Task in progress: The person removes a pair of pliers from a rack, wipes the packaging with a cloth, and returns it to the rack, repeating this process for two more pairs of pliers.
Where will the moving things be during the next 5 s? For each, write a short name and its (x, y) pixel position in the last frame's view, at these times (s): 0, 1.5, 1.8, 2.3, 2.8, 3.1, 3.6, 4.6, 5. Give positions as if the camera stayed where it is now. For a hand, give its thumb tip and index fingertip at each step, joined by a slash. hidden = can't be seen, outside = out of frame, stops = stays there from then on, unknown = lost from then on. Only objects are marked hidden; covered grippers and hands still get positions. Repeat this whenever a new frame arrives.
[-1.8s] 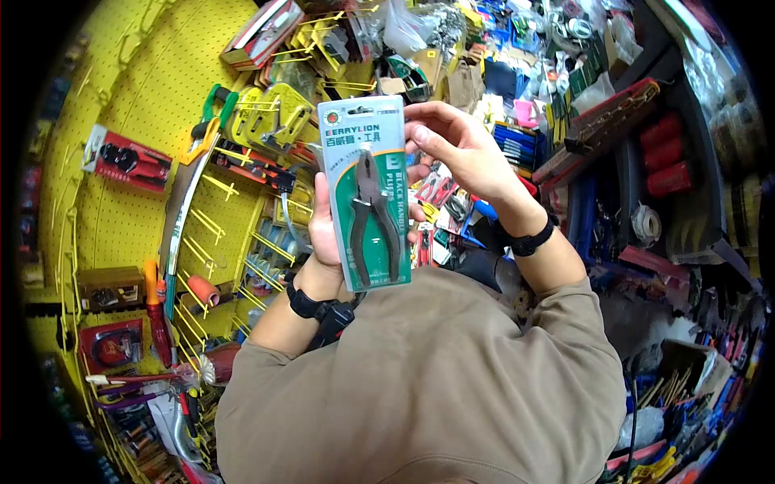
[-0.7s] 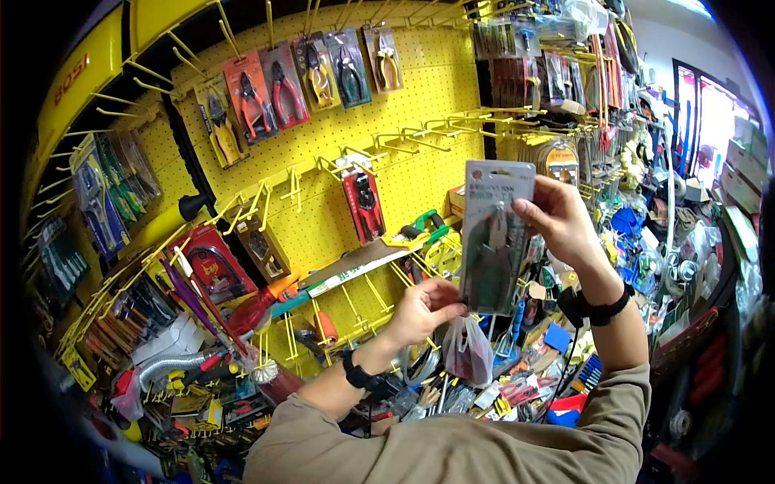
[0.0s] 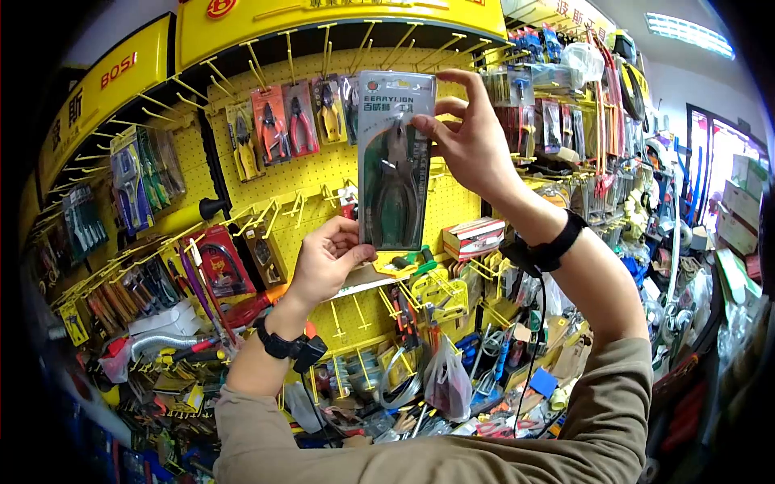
black pliers in green and white package: (395, 161) (371, 86) (373, 89) (368, 101) (358, 108) stops
left hand: (371, 248)/(367, 230) (368, 194)/(364, 189) (368, 194)/(364, 190) (368, 194)/(364, 190) (368, 193)/(363, 191) (368, 194)/(363, 190) (366, 187)/(362, 183) (505, 393)/(500, 393) (479, 433)/(476, 426)
right hand: (418, 116)/(436, 80) (379, 53)/(380, 34) (378, 54)/(378, 37) (368, 70)/(368, 56) (362, 81)/(361, 65) (367, 80)/(376, 62) (502, 217)/(510, 194) (538, 455)/(548, 453) (530, 465)/(536, 462)

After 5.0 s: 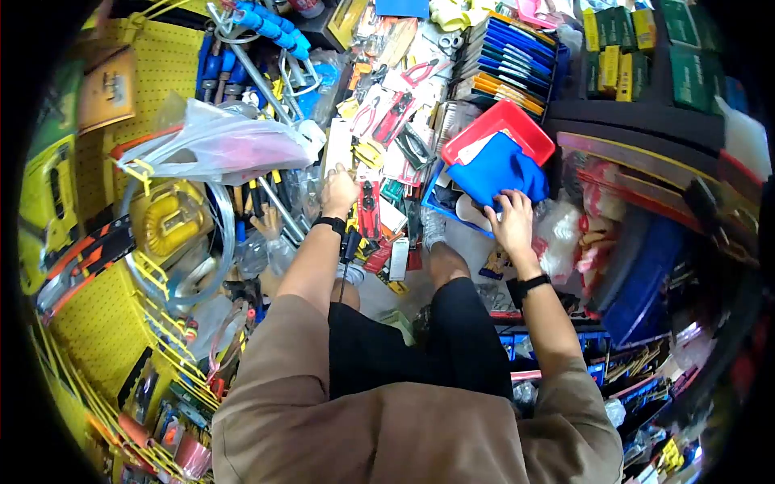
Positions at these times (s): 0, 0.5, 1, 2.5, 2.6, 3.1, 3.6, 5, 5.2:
red pliers in grey package: (339, 146) (338, 145) (343, 182) hidden hidden hidden hidden hidden hidden
blue cloth: (498, 173) (502, 182) (488, 220) hidden hidden hidden hidden hidden hidden
left hand: (357, 178)/(342, 167) (351, 171)/(330, 163) (346, 198)/(339, 199) unknown
right hand: (489, 207)/(498, 195) (515, 200)/(516, 200) (530, 225)/(521, 220) unknown

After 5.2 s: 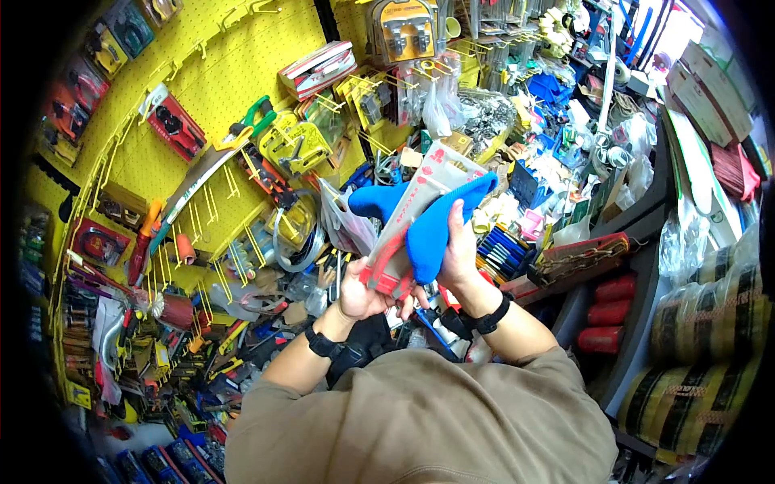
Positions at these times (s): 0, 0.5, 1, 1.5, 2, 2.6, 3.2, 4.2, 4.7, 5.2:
red pliers in grey package: (420, 219) (415, 208) (389, 199) (303, 239) (304, 243) (270, 282) (222, 289) (154, 213) (53, 184) hidden
blue cloth: (434, 221) (423, 223) (414, 231) (352, 248) (356, 259) (399, 289) (454, 295) stops
left hand: (358, 249)/(421, 254) (358, 255)/(421, 270) (351, 248)/(360, 253) (292, 224)/(326, 211) (285, 230)/(314, 224) (247, 259)/(270, 268) (201, 262)/(216, 273) (187, 280)/(185, 270) (88, 231)/(87, 222) (56, 184)/(50, 169)
right hand: (458, 198)/(427, 201) (426, 211)/(408, 212) (380, 243)/(396, 215) (340, 300)/(327, 265) (345, 294)/(335, 275) (398, 272)/(402, 262) (303, 271)/(309, 257) (151, 235)/(146, 208) (57, 198)/(58, 174) unknown

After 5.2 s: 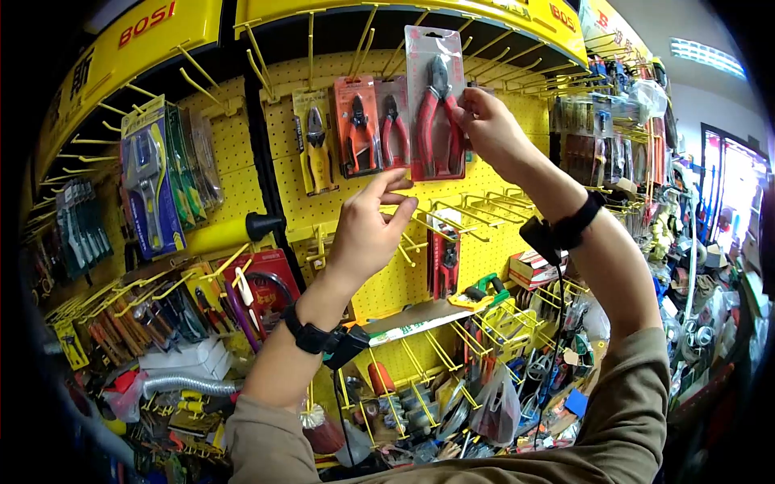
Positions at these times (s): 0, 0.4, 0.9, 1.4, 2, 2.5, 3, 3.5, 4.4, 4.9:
red pliers in grey package: (436, 104) (431, 95) (433, 98) (412, 116) (397, 123) (400, 136) stops
left hand: (415, 199)/(406, 170) (440, 213)/(423, 155) (442, 212)/(419, 154) (440, 235)/(423, 192) (438, 239)/(426, 209) (462, 255)/(453, 237) (561, 413)/(562, 409) (517, 463)/(513, 461) outside/(454, 481) outside/(457, 483)
right hand: (449, 103)/(449, 105) (440, 86)/(441, 98) (442, 90)/(438, 99) (420, 113)/(423, 119) (401, 121)/(411, 129) (501, 166)/(490, 156) (646, 412)/(639, 397) (603, 452)/(606, 450) (576, 476)/(579, 477) (586, 468)/(587, 475)

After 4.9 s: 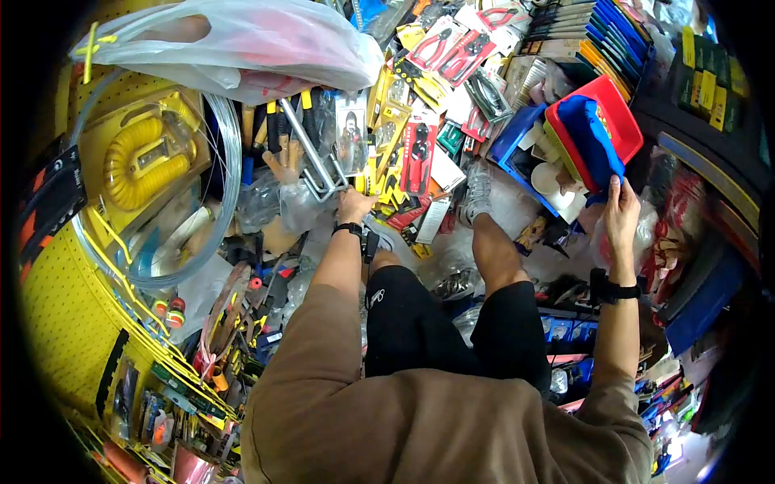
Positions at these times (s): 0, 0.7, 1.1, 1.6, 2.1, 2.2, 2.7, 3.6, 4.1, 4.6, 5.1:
yellow pliers in black and yellow package: (362, 184) (380, 299) outside outside hidden hidden hidden hidden hidden hidden hidden
blue cloth: (592, 142) (535, 351) outside hidden hidden hidden hidden hidden hidden hidden hidden
left hand: (376, 195)/(352, 186) (348, 345)/(366, 326) outside unknown
right hand: (615, 174)/(612, 184) (508, 416)/(522, 392) outside unknown

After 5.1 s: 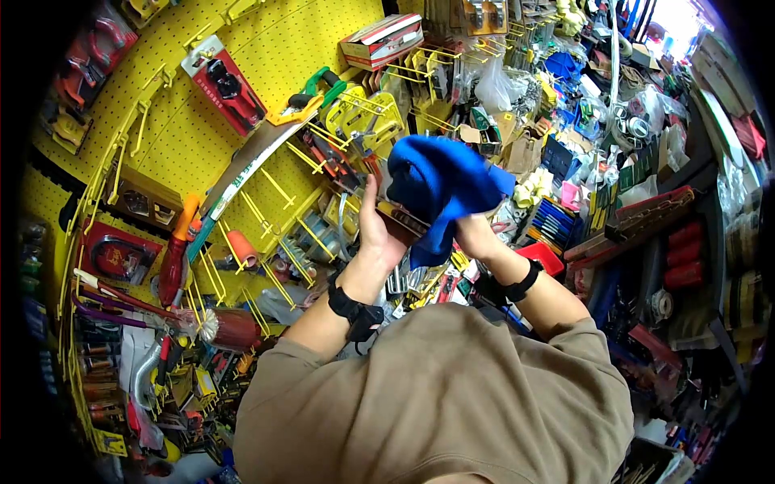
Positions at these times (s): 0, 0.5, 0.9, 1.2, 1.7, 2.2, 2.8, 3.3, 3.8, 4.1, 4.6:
yellow pliers in black and yellow package: (400, 208) (403, 208) (400, 177) (397, 182) (414, 227) (439, 231) (366, 244) (312, 167) (113, 97) hidden hidden
blue cloth: (444, 189) (455, 231) (439, 205) (431, 250) (532, 263) (518, 272) (518, 272) (518, 272) hidden hidden hidden
left hand: (370, 170)/(411, 170) (375, 165)/(419, 169) (381, 166)/(438, 170) (367, 157)/(433, 155) (396, 190)/(430, 193) (419, 195)/(458, 203) (312, 217)/(409, 218) (346, 264)/(334, 208) (188, 192)/(166, 150) (120, 134)/(104, 106) (119, 110)/(106, 118)
right hand: (430, 203)/(414, 182) (448, 254)/(443, 231) (415, 258)/(407, 233) (445, 284)/(429, 259) (529, 267)/(532, 252) (507, 226)/(507, 213) (384, 178)/(385, 182) (314, 72)/(303, 70) unknown

